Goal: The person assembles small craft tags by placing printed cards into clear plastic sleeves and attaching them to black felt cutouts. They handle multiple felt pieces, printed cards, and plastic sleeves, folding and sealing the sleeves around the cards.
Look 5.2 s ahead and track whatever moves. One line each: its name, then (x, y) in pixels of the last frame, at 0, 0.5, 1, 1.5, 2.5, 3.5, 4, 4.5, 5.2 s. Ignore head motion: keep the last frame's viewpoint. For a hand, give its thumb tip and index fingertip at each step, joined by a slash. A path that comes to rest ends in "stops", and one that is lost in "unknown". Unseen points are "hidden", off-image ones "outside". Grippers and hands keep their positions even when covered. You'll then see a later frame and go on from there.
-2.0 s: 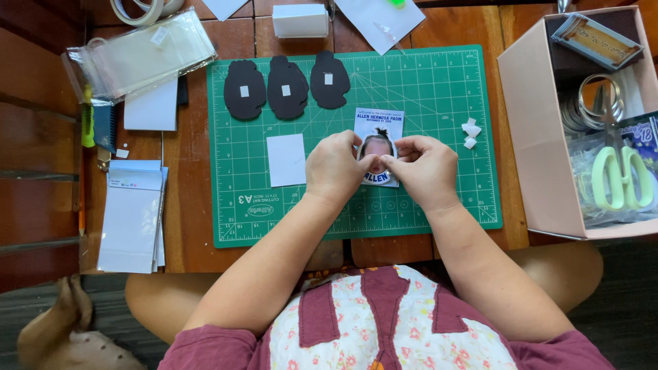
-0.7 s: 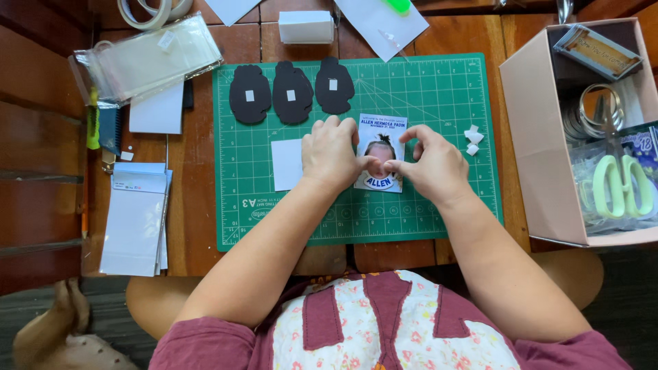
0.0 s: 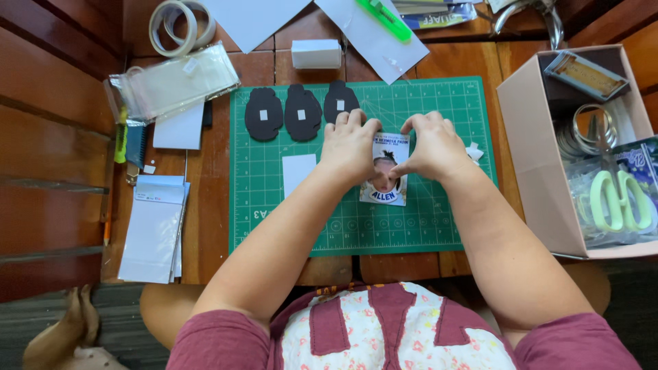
printed photo card with white back: (386, 169) (411, 111) (379, 150) (381, 170) (430, 121) (441, 119) (434, 115) (437, 113) (444, 108)
clear plastic sleeve: hidden hidden hidden hidden hidden (76, 41) (353, 143) (357, 152) (361, 147)
left hand: (384, 181)/(377, 131) (328, 125)/(348, 140) (371, 159)/(378, 137) (377, 178)/(383, 138) (126, 117)/(107, 117) (57, 74)/(64, 62) (354, 117)/(347, 108) (365, 127)/(365, 118) (364, 125)/(373, 111)
right hand: (393, 177)/(406, 134) (411, 113)/(425, 115) (391, 139)/(423, 70) (380, 183)/(367, 120) (435, 131)/(446, 111) (445, 127)/(455, 114) (435, 125)/(451, 117) (447, 117)/(459, 107) (455, 112)/(469, 101)

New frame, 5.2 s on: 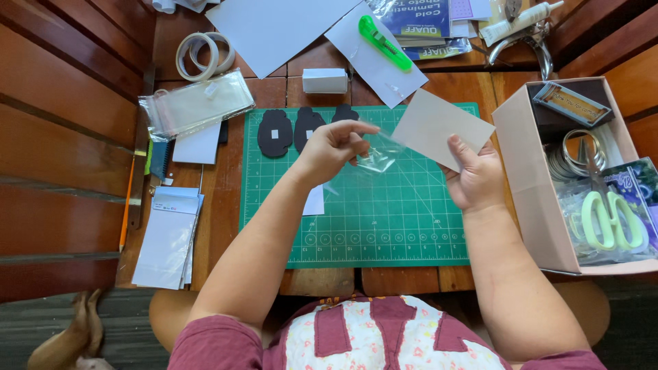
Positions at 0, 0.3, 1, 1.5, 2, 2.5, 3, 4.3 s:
printed photo card with white back: (442, 131) (453, 125) (384, 100) (414, 103) (439, 97) (431, 102) (421, 122) (413, 132)
clear plastic sleeve: (365, 164) (359, 155) (364, 157) (357, 182) (364, 169) (368, 168) (361, 178) (358, 187)
left hand: (368, 144)/(376, 132) (351, 126)/(349, 129) (336, 114)/(366, 101) (374, 147)/(372, 145) (370, 146)/(382, 139) (370, 162)/(385, 143) (364, 161)/(377, 143) (363, 167)/(381, 144)
right hand: (453, 134)/(465, 125) (470, 129)/(468, 122) (406, 92)/(401, 73) (434, 95)/(430, 75) (442, 107)/(456, 76) (432, 107)/(450, 87) (422, 132)/(437, 107) (422, 134)/(417, 111)

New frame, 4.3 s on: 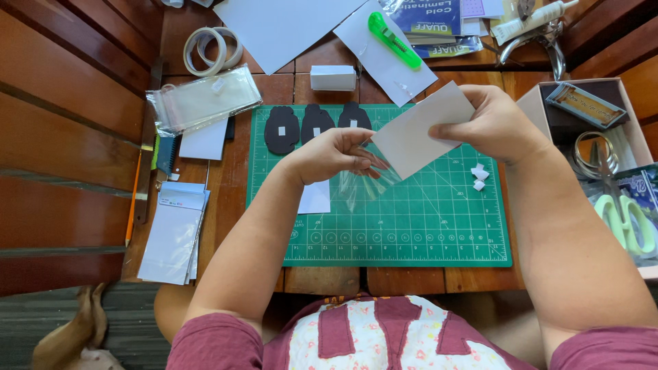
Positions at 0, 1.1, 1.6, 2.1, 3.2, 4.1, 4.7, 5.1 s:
printed photo card with white back: (423, 131) (419, 133) (424, 129) (420, 132) (422, 130) (420, 97) stops
clear plastic sleeve: (365, 185) (369, 183) (368, 182) (367, 186) (368, 182) (382, 168) (384, 166) (387, 163)
left hand: (370, 165)/(389, 143) (383, 164)/(394, 142) (380, 159)/(390, 137) (383, 163)/(390, 138) (379, 146)/(385, 133) (375, 135)/(374, 111) stops
right hand: (431, 132)/(427, 109) (420, 144)/(426, 115) (426, 136)/(431, 109) (425, 140)/(425, 114) (429, 132)/(421, 112) (407, 118)/(421, 104) (411, 114)/(418, 102) (411, 113)/(418, 98)

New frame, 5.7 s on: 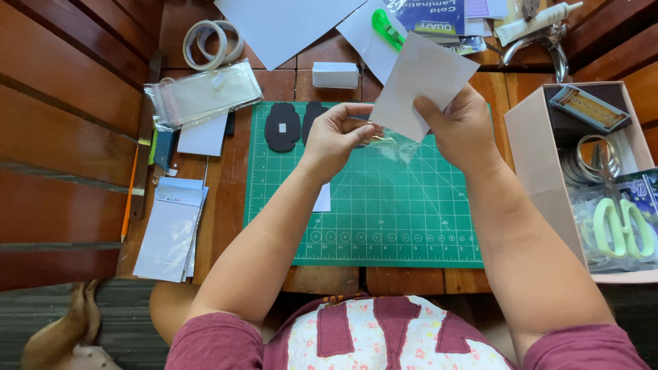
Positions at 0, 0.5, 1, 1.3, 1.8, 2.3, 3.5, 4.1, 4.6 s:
printed photo card with white back: (423, 87) (424, 88) (417, 94) (413, 104) (413, 105) (408, 113) (401, 148) (395, 162) (389, 159)
clear plastic sleeve: (388, 157) (389, 157) (385, 163) (391, 171) (403, 169) (402, 163) (398, 159) (393, 164) (389, 158)
left hand: (374, 128)/(374, 106) (376, 128)/(376, 106) (374, 120)/(380, 111) (371, 104)/(397, 128) (390, 128)/(404, 126) (392, 124)/(408, 110) (390, 119)/(399, 95) (387, 113)/(395, 90) (382, 107)/(389, 84)
right hand: (417, 97)/(423, 94) (418, 96)/(423, 93) (408, 106)/(419, 93) (405, 113)/(416, 98) (416, 103)/(417, 94) (426, 97)/(424, 60) (412, 118)/(415, 104) (407, 133)/(409, 123) (396, 142)/(394, 123)

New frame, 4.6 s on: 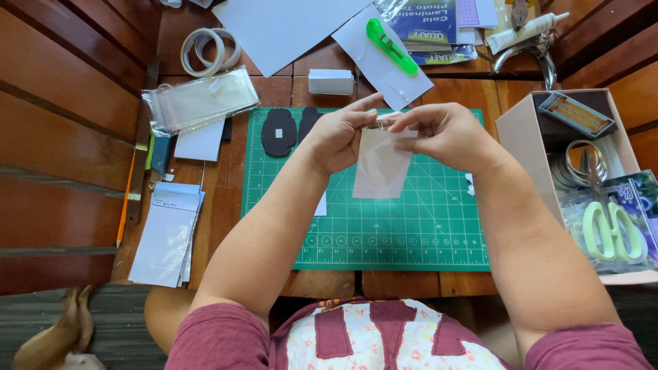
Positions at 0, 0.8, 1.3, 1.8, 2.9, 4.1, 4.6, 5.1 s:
left hand: (376, 113)/(383, 91) (375, 114)/(383, 92) (373, 114)/(379, 93) (374, 121)/(377, 104) (399, 158)/(398, 143) (397, 156)/(398, 139) (396, 156)/(399, 134) (379, 130)/(382, 105)
right hand: (390, 147)/(388, 128) (393, 152)/(391, 134) (392, 151)/(389, 135) (395, 143)/(394, 126) (396, 147)/(397, 128) (396, 145)/(396, 129) (394, 147)/(395, 130) (405, 128)/(398, 119)

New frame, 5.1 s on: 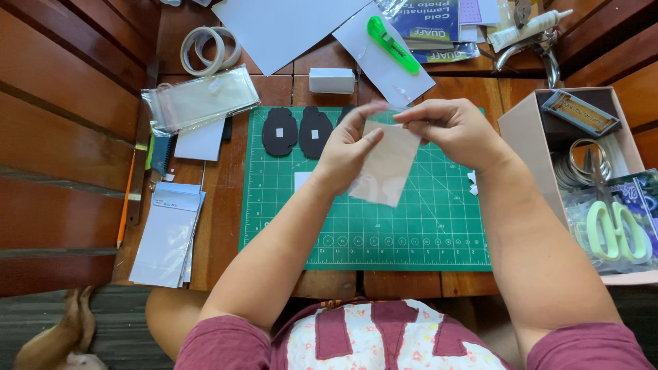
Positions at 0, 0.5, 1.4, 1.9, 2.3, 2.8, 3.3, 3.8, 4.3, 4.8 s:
printed photo card with white back: (386, 163) (387, 153) (388, 152) (389, 154) (389, 155) (386, 166) (381, 172) (375, 178) (375, 197) (377, 201)
clear plastic sleeve: (386, 160) (387, 150) (388, 149) (389, 151) (389, 152) (386, 164) (381, 170) (375, 176) (375, 194) (377, 198)
thin adhesive backing strip: hidden hidden hidden hidden hidden hidden hidden hidden (406, 87) (343, 66)
left hand: (380, 129)/(383, 104) (379, 127)/(369, 110) (376, 126)/(373, 109) (376, 124)/(372, 112) (377, 123)/(373, 116) (379, 127)/(377, 105) (388, 134)/(390, 120) (385, 137)/(385, 122) (373, 157)/(379, 145) (379, 169)/(382, 152)
right hand: (406, 128)/(399, 118) (406, 132)/(405, 110) (407, 128)/(414, 109) (405, 125)/(412, 110) (406, 124)/(411, 112) (396, 124)/(401, 103) (390, 115)/(389, 116) (380, 115)/(384, 114) (417, 75)/(417, 77) (346, 61)/(341, 62)

